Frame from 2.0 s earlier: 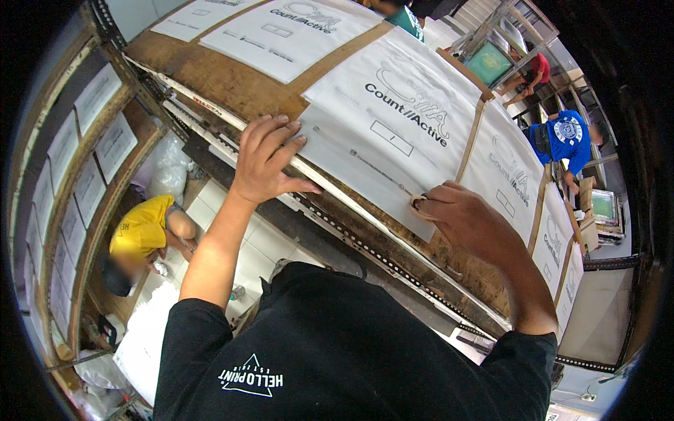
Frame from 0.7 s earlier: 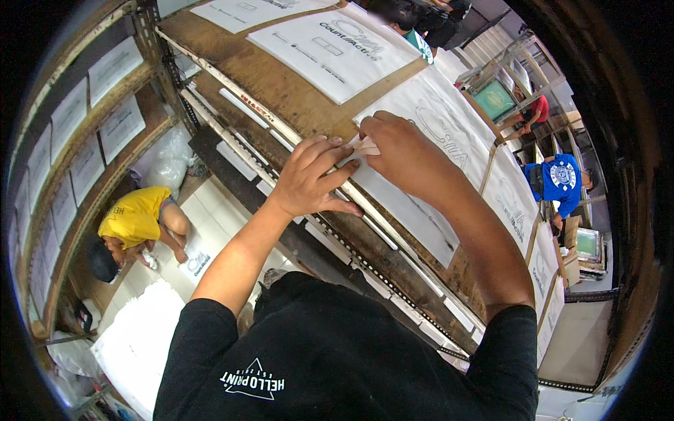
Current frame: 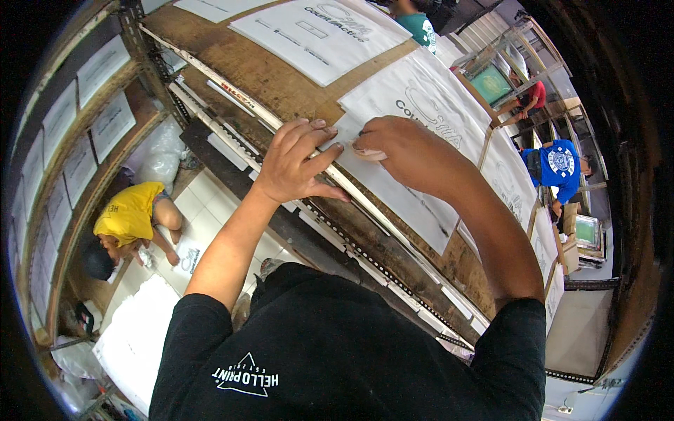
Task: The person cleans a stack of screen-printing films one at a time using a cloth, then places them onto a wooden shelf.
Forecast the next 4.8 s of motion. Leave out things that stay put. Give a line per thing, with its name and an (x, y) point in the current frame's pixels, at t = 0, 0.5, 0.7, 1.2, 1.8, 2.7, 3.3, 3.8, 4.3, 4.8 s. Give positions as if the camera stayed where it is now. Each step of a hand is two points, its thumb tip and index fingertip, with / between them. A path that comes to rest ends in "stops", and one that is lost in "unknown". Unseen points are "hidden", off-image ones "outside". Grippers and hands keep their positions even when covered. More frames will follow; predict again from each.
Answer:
ink-stained beige cloth: (368, 153) (402, 189) (416, 202) (442, 235) (469, 183) (352, 138) (363, 156) (429, 222) (455, 216) (339, 133)
right hand: (382, 152)/(365, 149) (420, 189)/(396, 182) (435, 205)/(410, 196) (459, 242)/(438, 229) (470, 168)/(457, 166) (368, 132)/(354, 116) (373, 159)/(364, 149) (440, 234)/(428, 216) (460, 220)/(449, 208) (348, 138)/(339, 130)

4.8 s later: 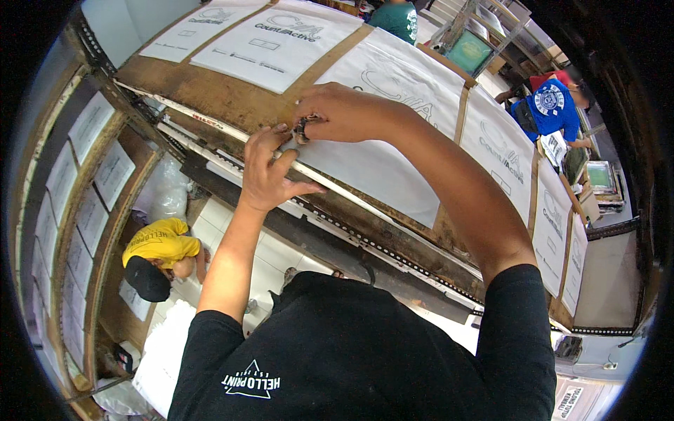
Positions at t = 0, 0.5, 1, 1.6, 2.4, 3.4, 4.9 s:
ink-stained beige cloth: (301, 131) (371, 171) (449, 212) (305, 140) (480, 248) (477, 286) (321, 289)
left hand: (324, 189)/(295, 150) (323, 191)/(296, 149) (323, 190)/(296, 151) (324, 189)/(297, 149) (319, 192)/(290, 148) (278, 88)/(275, 93) (298, 327)/(293, 322)
right hand: (309, 133)/(301, 128) (381, 174)/(370, 167) (459, 217)/(446, 209) (320, 137)/(314, 135) (479, 241)/(470, 237) (481, 289)/(472, 279) (326, 276)/(312, 277)

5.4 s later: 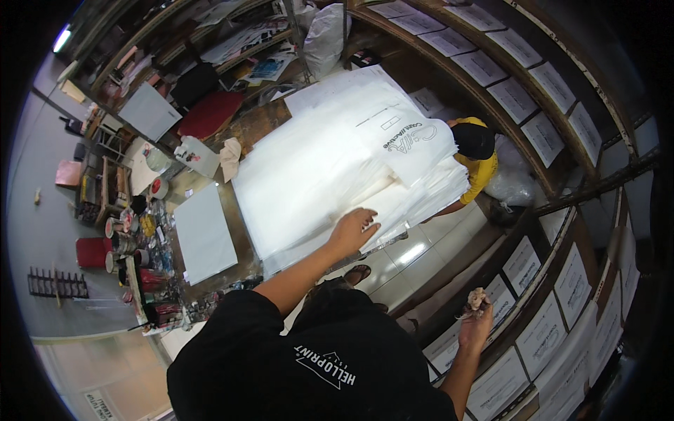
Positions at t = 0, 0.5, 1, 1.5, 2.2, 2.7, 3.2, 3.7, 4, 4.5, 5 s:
ink-stained beige cloth: (476, 302) (468, 331) (458, 331) (462, 384) outside outside outside (450, 344) (446, 313) (460, 287) (465, 298)
translucent Count//Active printed film: (392, 126) (394, 129) (428, 136) (551, 188) (528, 400) outside stops
left hand: (379, 226)/(375, 213) (397, 186)/(407, 164) (420, 121)/(422, 116) (594, 169)/(578, 170) outside outside outside/(513, 416) (392, 280)/(390, 271) (342, 251)/(337, 247) (202, 160)/(175, 163) (200, 158)/(180, 162)
right hand: (490, 303)/(482, 295) (482, 330)/(477, 322) (467, 337)/(466, 327) (462, 390)/(471, 378) outside outside outside/(449, 420) (456, 349)/(457, 337) (455, 316)/(454, 303) (472, 286)/(466, 275) (477, 302)/(472, 291)

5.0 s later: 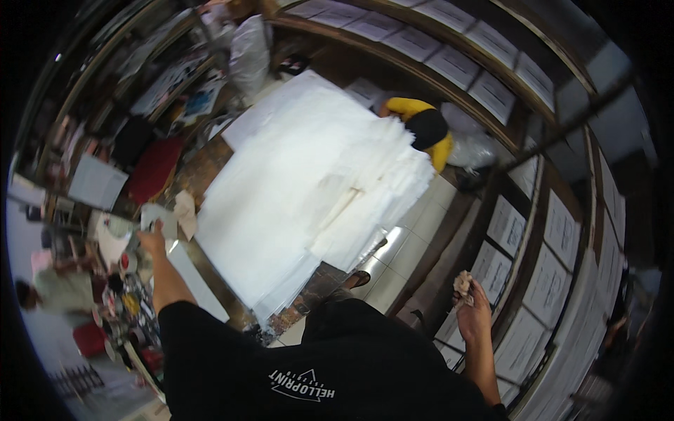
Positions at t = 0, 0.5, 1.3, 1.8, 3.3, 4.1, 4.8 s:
ink-stained beige cloth: (463, 287) (467, 300) (503, 363) (499, 360) (489, 344) (482, 311) (468, 326)
white plastic solvent jug: (158, 221) (191, 199) (550, 405) (556, 401) (556, 387) (388, 299) (182, 268)
left hand: (159, 219)/(141, 229) (175, 215)/(151, 212) (492, 366)/(525, 345) (496, 366)/(523, 352) (496, 348)/(523, 345) (375, 271)/(356, 248) (192, 262)/(173, 274)
right hand: (476, 288)/(468, 278) (477, 303)/(474, 287) (503, 372)/(513, 357) (498, 367)/(505, 355) (491, 349)/(494, 333) (494, 318)/(486, 300) (480, 330)/(474, 314)

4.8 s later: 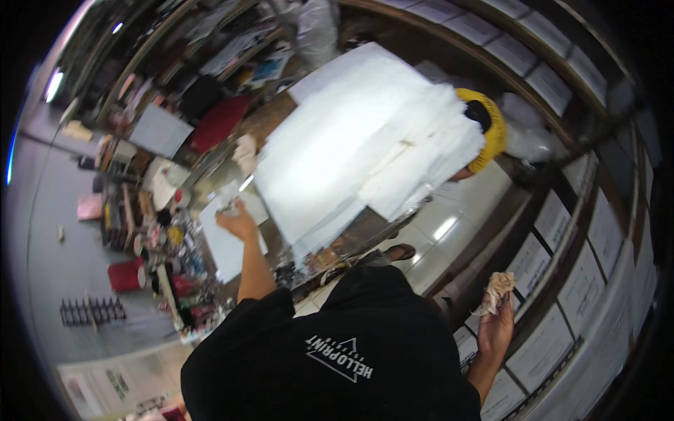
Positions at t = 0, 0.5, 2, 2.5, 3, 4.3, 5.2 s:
ink-stained beige cloth: (497, 293) (504, 333) (584, 354) (560, 382) outside (579, 364) outside
left hand: (237, 200)/(217, 210) (362, 153)/(350, 112) (550, 357)/(585, 344) stops
right hand: (508, 298)/(504, 281) (504, 348)/(514, 323) (580, 362)/(585, 354) (559, 390)/(560, 383) outside (575, 368)/(576, 367) outside

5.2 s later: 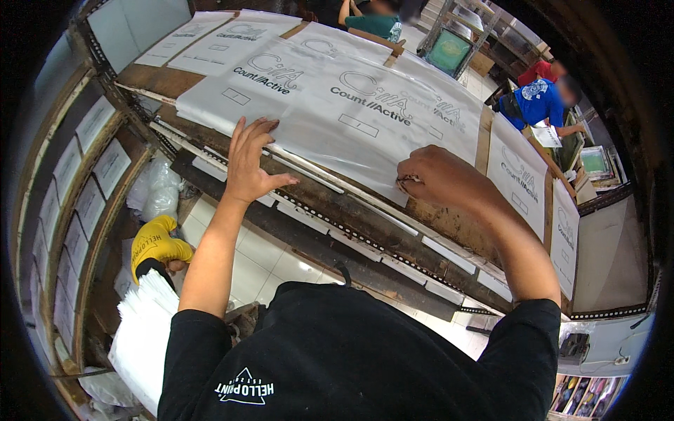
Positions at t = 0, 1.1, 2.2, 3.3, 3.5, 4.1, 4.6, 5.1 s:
ink-stained beige cloth: (405, 184) (304, 122) (340, 147) (289, 115) (303, 119) (402, 171) (428, 133) (435, 160)
left hand: (299, 179)/(274, 137) (304, 182)/(277, 138) (301, 178)/(276, 136) (301, 183)/(273, 141) (301, 183)/(275, 140) (299, 181)/(273, 139) (298, 184)/(274, 141) (321, 219)/(291, 161)
right hand: (409, 185)/(408, 180) (305, 109)/(298, 108) (349, 152)/(344, 141) (290, 118)/(296, 111) (302, 120)/(309, 113) (407, 178)/(407, 165) (437, 131)/(423, 121) (445, 168)/(437, 143)

